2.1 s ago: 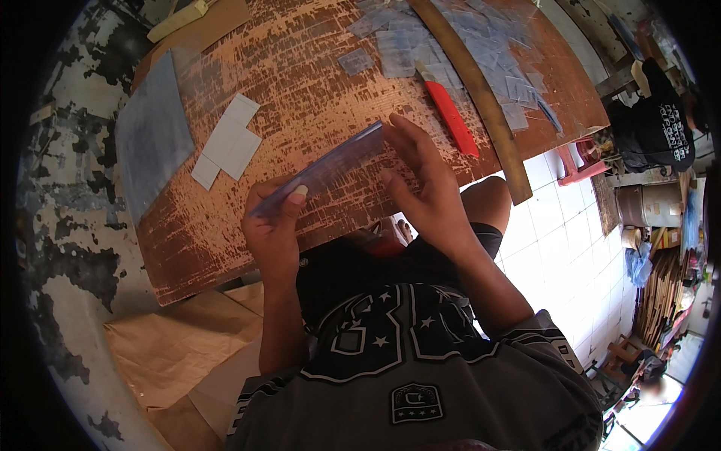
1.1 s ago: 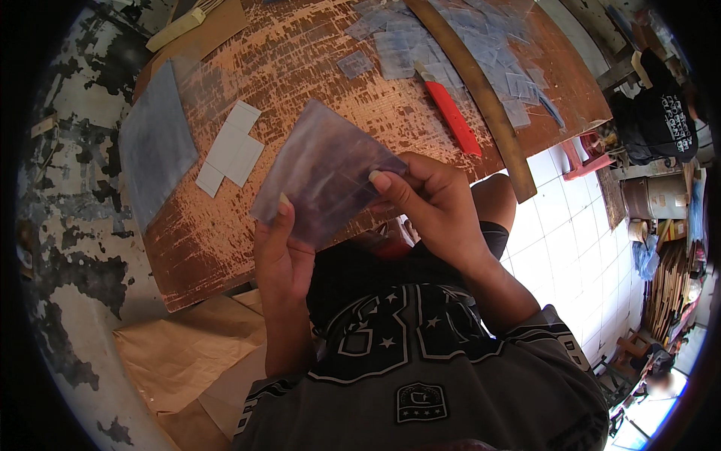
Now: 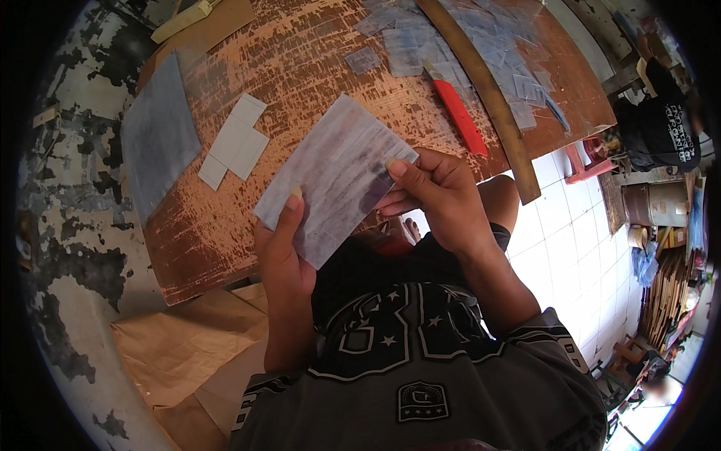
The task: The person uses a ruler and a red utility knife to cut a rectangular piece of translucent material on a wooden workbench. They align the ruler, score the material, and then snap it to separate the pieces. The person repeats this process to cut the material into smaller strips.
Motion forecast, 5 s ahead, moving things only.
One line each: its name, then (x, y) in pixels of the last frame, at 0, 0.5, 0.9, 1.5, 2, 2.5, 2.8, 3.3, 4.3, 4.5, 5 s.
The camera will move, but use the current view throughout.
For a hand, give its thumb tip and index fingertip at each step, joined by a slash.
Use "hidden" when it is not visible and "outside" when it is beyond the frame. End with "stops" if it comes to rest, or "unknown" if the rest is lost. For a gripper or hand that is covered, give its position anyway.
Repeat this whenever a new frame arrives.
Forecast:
rectangular translucent plastic sheet: (335, 178) (341, 183) (338, 184) (334, 180) (332, 180) (333, 179) (333, 173) (347, 159) (457, 36) (448, 39) (394, 72)
left hand: (292, 196)/(289, 174) (300, 194)/(305, 174) (297, 197)/(295, 176) (295, 200)/(284, 174) (296, 208)/(269, 178) (294, 210)/(268, 179) (296, 206)/(274, 176) (303, 200)/(298, 173) (278, 196)/(287, 201) (282, 197)/(291, 201) (273, 187)/(291, 185)
right hand: (394, 164)/(381, 171) (394, 165)/(378, 171) (395, 165)/(379, 171) (394, 167)/(399, 133) (394, 174)/(393, 128) (398, 175)/(391, 137) (384, 181)/(368, 179) (378, 176)/(383, 190) (478, 76)/(462, 73) (469, 78)/(453, 76) (423, 102)/(411, 112)

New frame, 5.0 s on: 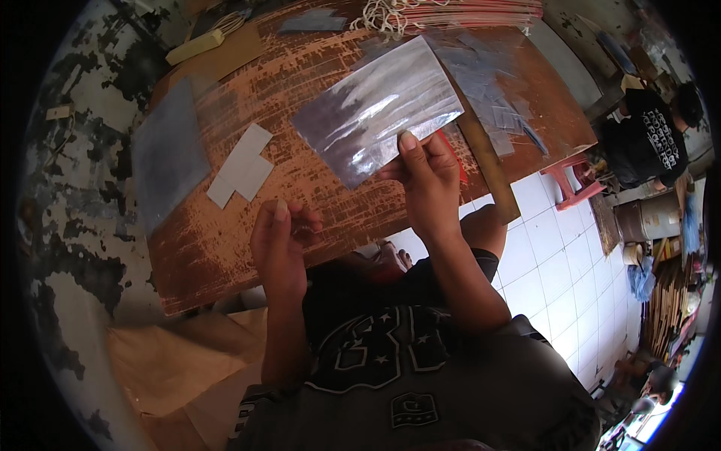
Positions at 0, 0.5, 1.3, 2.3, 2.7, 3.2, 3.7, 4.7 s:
rectangular translucent plastic sheet: (380, 109) (326, 169) (275, 88) (239, 80) (243, 84) (271, 124) (292, 149) (316, 188)
left hand: (274, 208)/(290, 208) (310, 151)/(313, 158) (260, 92)/(272, 86) (226, 84)/(233, 97) (227, 87)/(236, 86) (249, 130)/(262, 118) (274, 163)/(289, 143) (270, 173)/(259, 147)
right hand: (404, 134)/(395, 145) (354, 184)/(354, 192) (356, 167)/(355, 170) (355, 179)/(354, 179) (355, 180)/(354, 180) (359, 174)/(366, 144) (343, 182)/(347, 172) (373, 184)/(364, 192)

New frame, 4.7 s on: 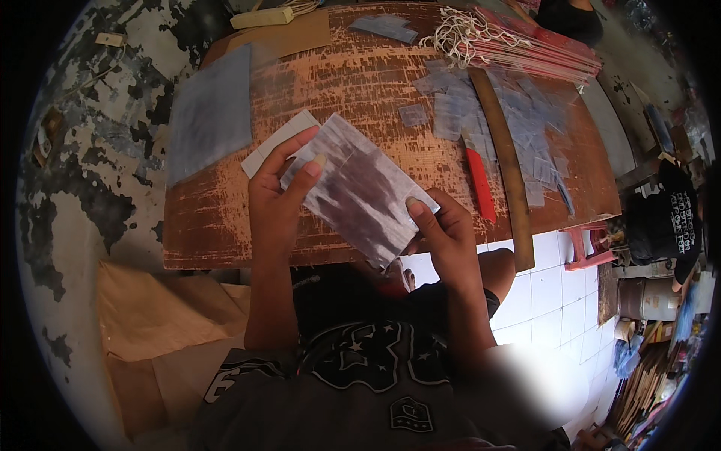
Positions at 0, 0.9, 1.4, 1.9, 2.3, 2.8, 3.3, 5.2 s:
rectangular translucent plastic sheet: (359, 189) (376, 183) stops
long brown ruler: (509, 162) (509, 162) (509, 162) (509, 162) (509, 162) (512, 163) (516, 162) (373, 203)
left hand: (319, 162)/(314, 133) (354, 148)/(359, 131) (349, 147)/(353, 132) (351, 194)/(351, 184) (350, 200)/(352, 186) (353, 197)/(352, 185) (352, 202)/(351, 186) (344, 208)/(353, 191)
right hand: (414, 202)/(401, 207) (425, 215)/(425, 195) (415, 221)/(412, 208) (415, 223)/(412, 209) (425, 225)/(421, 208) (513, 227)/(538, 206) (516, 230)/(538, 208) (411, 298)/(432, 254)

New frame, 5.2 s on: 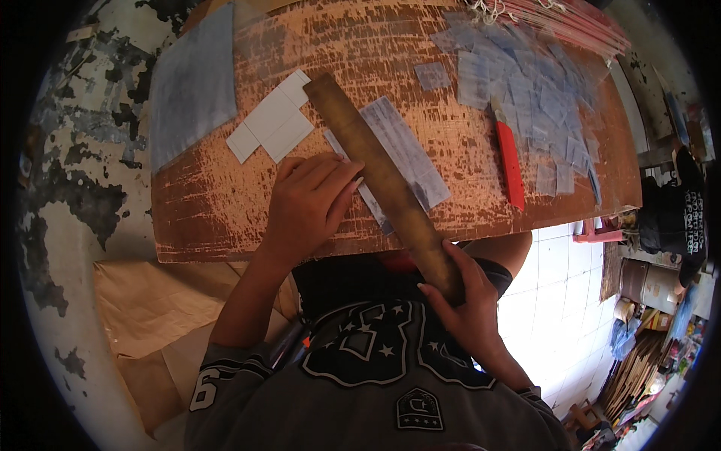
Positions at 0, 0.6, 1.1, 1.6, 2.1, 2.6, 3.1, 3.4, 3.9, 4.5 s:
long brown ruler: (383, 180) (385, 189) (385, 188) (385, 188) (385, 188) (384, 187) (383, 187) (383, 187) (394, 196) (394, 196)
left hand: (349, 187)/(359, 166) (347, 183)/(360, 165) (347, 184)/(360, 166) (348, 185)/(358, 167) (346, 184)/(359, 164) (346, 183)/(358, 164) (345, 183)/(359, 164) (346, 187)/(358, 166) (363, 192)/(362, 172) (384, 211)/(364, 172)
right hand: (425, 287)/(450, 240) (420, 291)/(445, 243) (420, 291)/(444, 242) (423, 290)/(445, 241) (424, 290)/(445, 241) (423, 289)/(445, 240) (421, 290)/(444, 241) (422, 289)/(444, 240) (455, 247)/(466, 221) (443, 192)/(448, 182)

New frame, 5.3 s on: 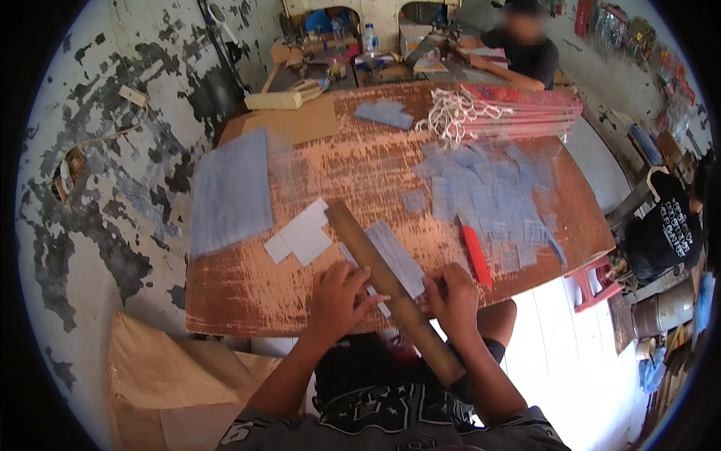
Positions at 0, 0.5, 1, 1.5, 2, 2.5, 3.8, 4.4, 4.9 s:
long brown ruler: (392, 293) (392, 293) (392, 293) (392, 293) (392, 293) (392, 293) (381, 283) stops
left hand: (385, 302)/(366, 272) (386, 299)/(368, 270) (385, 302)/(367, 270) (386, 296)/(370, 272) (381, 291)/(371, 272) (379, 290)/(369, 273) (366, 296)/(364, 275) stops
right hand: (430, 281)/(435, 281) (431, 279)/(436, 280) (431, 282)/(437, 283) (431, 282)/(436, 282) (432, 282)/(437, 282) (430, 283)/(434, 282) (412, 347)/(422, 305) stops

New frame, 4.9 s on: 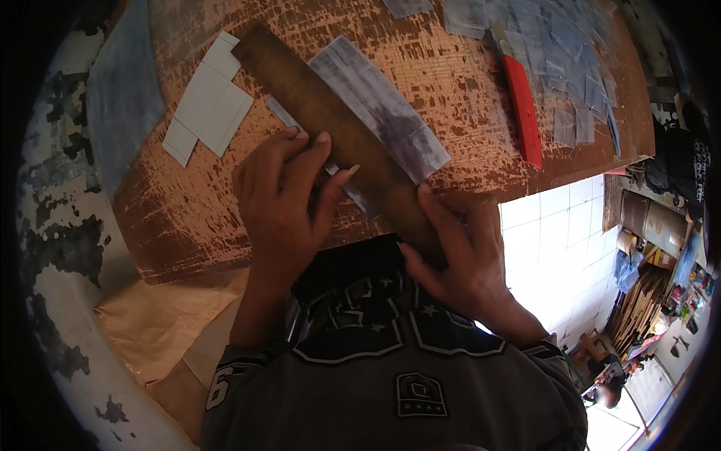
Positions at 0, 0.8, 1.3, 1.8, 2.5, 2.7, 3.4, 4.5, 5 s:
long brown ruler: (354, 147) (357, 147) (356, 148) (353, 143) (352, 141) (352, 142) (352, 141) (377, 165) (377, 165)
red utility knife: (523, 105) (523, 105) (523, 105) (523, 105) (523, 105) (523, 105) (523, 105) (516, 87) (597, 151)
left hand: (337, 174)/(323, 138) (338, 172)/(326, 138) (341, 171)/(326, 137) (346, 175)/(329, 138) (351, 175)/(330, 138) (353, 173)/(329, 138) (352, 173)/(332, 139) (383, 169)/(334, 135) (386, 176)/(369, 88)
right hand: (413, 247)/(425, 188) (415, 246)/(427, 189) (412, 244)/(425, 188) (417, 242)/(428, 188) (419, 241)/(430, 188) (418, 240)/(429, 188) (416, 241)/(429, 187) (514, 109)/(531, 78) (578, 170)/(571, 127)

